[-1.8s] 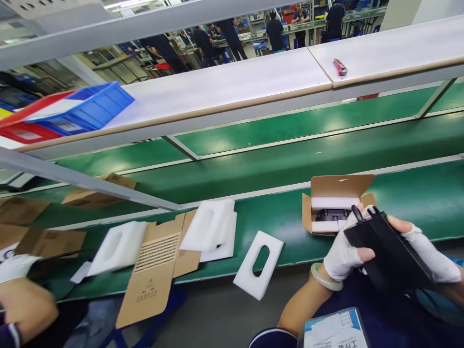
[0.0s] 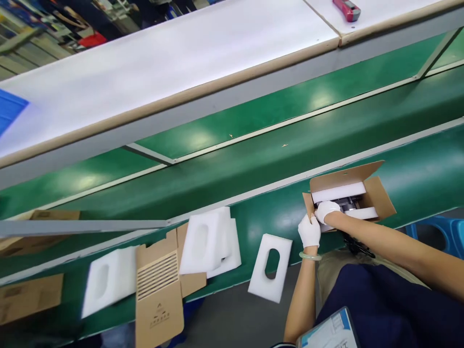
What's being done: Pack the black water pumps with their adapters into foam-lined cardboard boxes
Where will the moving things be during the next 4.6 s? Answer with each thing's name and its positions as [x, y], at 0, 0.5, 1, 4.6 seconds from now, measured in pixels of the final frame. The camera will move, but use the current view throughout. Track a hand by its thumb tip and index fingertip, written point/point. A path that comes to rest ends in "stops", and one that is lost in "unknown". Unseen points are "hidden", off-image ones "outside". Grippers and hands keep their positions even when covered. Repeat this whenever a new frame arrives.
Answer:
bundled black cable: [357, 246] [357, 246] [355, 242] [359, 198]
left hand: [311, 216]/[315, 218] [310, 218]/[314, 221] [336, 232]/[327, 212] [357, 203]/[357, 204]
right hand: [315, 218]/[320, 214] [326, 227]/[320, 221] [359, 213]/[355, 214] [372, 204]/[368, 203]

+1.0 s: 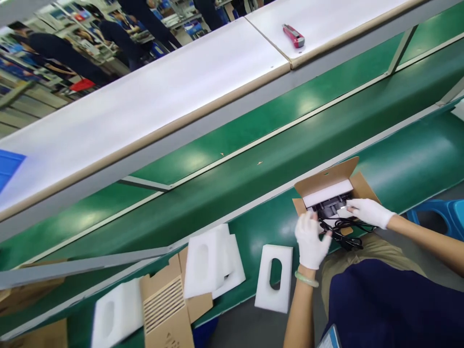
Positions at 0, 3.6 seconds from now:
bundled black cable: [345, 238] [347, 194]
left hand: [328, 231]/[316, 213] [346, 199]/[346, 201]
right hand: [348, 209]/[345, 211] [361, 198]/[358, 198]

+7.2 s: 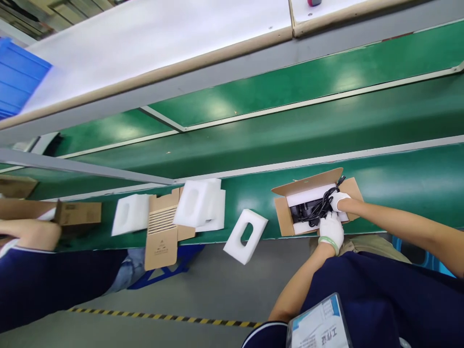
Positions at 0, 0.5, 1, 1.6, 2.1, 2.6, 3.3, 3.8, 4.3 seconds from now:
left hand: [343, 226]/[338, 217] [339, 224]/[338, 219] [338, 233]/[339, 227] [303, 212]/[309, 208] [307, 210]/[308, 210] [314, 220]/[312, 212] [312, 219]/[315, 207] [318, 220]/[318, 208] [318, 220]/[321, 205]

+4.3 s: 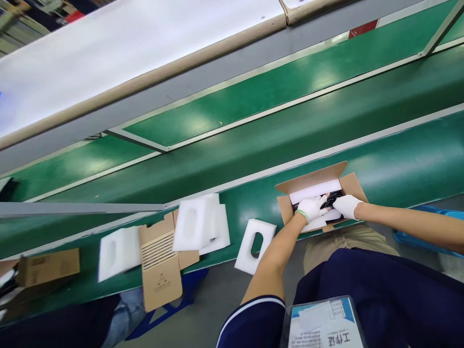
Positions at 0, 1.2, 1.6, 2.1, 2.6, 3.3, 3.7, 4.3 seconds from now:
bundled black cable: [331, 200] [331, 202] [331, 202] [330, 201] [331, 205] [321, 207] [315, 209] [310, 211]
left hand: [328, 211]/[327, 197] [330, 211]/[326, 199] [332, 217]/[330, 200] [330, 219]/[331, 197] [330, 217]/[332, 201] [329, 222]/[329, 202] [315, 219]/[305, 207] [299, 226]/[297, 210]
right hand: [340, 213]/[335, 209] [337, 208]/[336, 205] [345, 216]/[336, 206] [338, 210]/[335, 204] [333, 212]/[329, 199] [324, 207]/[324, 195] [325, 209]/[322, 196] [324, 210]/[320, 202]

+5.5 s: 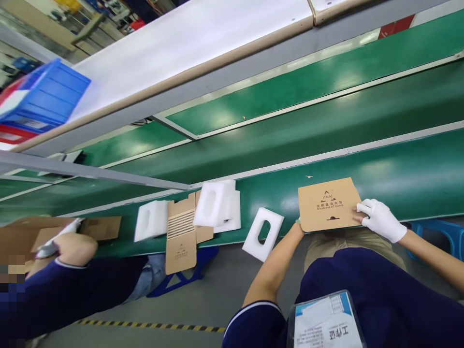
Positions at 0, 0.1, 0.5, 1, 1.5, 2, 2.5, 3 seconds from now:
right hand: [357, 215]/[356, 211] [359, 218]/[359, 206] [357, 219]/[355, 203] [359, 215]/[357, 209] [360, 217]/[350, 212] [342, 228]/[337, 222] [339, 227]/[332, 225] [340, 227]/[332, 222]

